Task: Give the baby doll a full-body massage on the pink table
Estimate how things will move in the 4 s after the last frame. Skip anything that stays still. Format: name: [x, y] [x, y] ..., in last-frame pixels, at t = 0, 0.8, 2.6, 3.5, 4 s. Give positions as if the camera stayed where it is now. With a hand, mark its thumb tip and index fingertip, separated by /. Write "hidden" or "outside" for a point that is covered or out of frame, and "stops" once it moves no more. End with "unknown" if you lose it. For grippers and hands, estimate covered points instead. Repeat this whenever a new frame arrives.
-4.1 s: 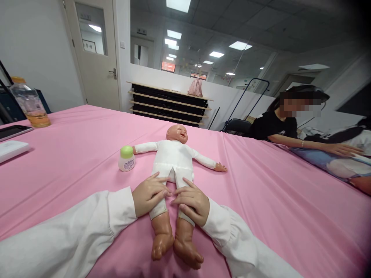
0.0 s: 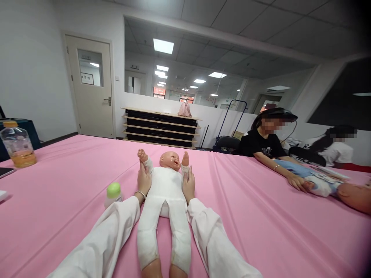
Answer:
right hand: [186, 172]/[190, 166] [185, 174]/[182, 170] [189, 192]/[194, 182] [186, 171]/[184, 166] [188, 172]/[197, 167]

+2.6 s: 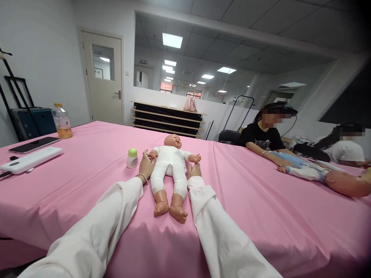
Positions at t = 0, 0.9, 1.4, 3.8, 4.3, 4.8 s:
left hand: [154, 158]/[148, 150] [159, 147]/[159, 146] [158, 146]/[154, 139] [152, 166]/[151, 157] [160, 146]/[156, 142] [156, 147]/[157, 143]
right hand: [189, 160]/[192, 155] [187, 149]/[186, 146] [189, 150]/[197, 148] [191, 168]/[196, 163] [187, 148]/[191, 146] [190, 148]/[189, 149]

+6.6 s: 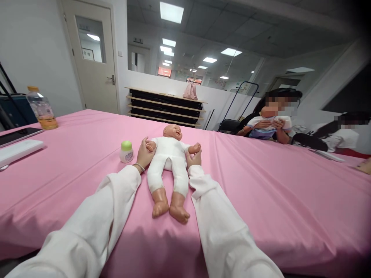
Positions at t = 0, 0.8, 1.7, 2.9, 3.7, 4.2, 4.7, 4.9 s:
left hand: [154, 149]/[148, 138] [151, 160]/[149, 151] [157, 135]/[154, 129] [156, 139]/[155, 135] [158, 140]/[150, 128] [152, 152]/[147, 141] [149, 161]/[145, 156] [148, 159]/[147, 151]
right hand: [187, 152]/[197, 145] [190, 165]/[193, 158] [190, 141]/[193, 136] [187, 145]/[188, 136] [185, 147]/[194, 137] [187, 161]/[193, 148] unknown

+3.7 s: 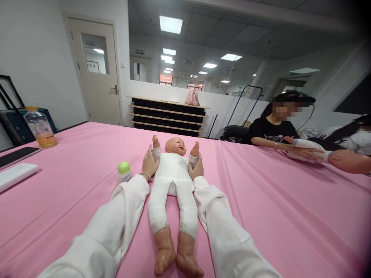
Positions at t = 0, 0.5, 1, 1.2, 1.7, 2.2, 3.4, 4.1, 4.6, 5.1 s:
left hand: [159, 156]/[151, 144] [153, 172]/[147, 159] [149, 184]/[145, 177] [149, 181]/[147, 171] [142, 148]/[137, 144] [154, 150]/[145, 142] [161, 154]/[158, 141] [161, 158]/[169, 148] [158, 154]/[147, 148] [157, 153]/[146, 141]
right hand: [190, 163]/[199, 152] [192, 181]/[199, 165] unknown

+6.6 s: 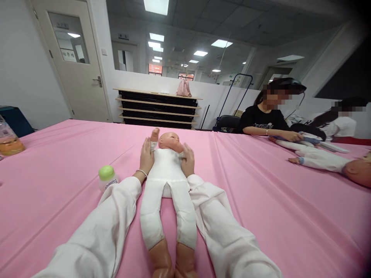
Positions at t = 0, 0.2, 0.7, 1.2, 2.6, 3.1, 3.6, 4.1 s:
left hand: [151, 151]/[150, 137] [160, 153]/[166, 146] [149, 152]/[138, 142] [147, 151]/[134, 140] [146, 149]/[130, 144] [154, 154]/[163, 145] [150, 152]/[142, 140] unknown
right hand: [185, 154]/[182, 143] [178, 156]/[171, 152] [186, 152]/[187, 144] [189, 152]/[191, 144] [197, 153]/[202, 150] [181, 157]/[172, 152] [190, 156]/[192, 147] [195, 156]/[203, 149]

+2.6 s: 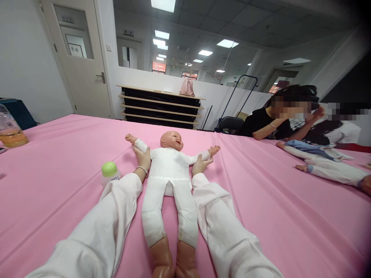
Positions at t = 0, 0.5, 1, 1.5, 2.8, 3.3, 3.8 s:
left hand: [149, 147]/[132, 141] [156, 152]/[165, 144] [152, 151]/[144, 138] unknown
right hand: [199, 153]/[204, 150] [183, 157]/[174, 151] [192, 156]/[194, 147] [197, 156]/[206, 149] [198, 157]/[207, 156] [209, 161]/[221, 162] [212, 161]/[220, 155]

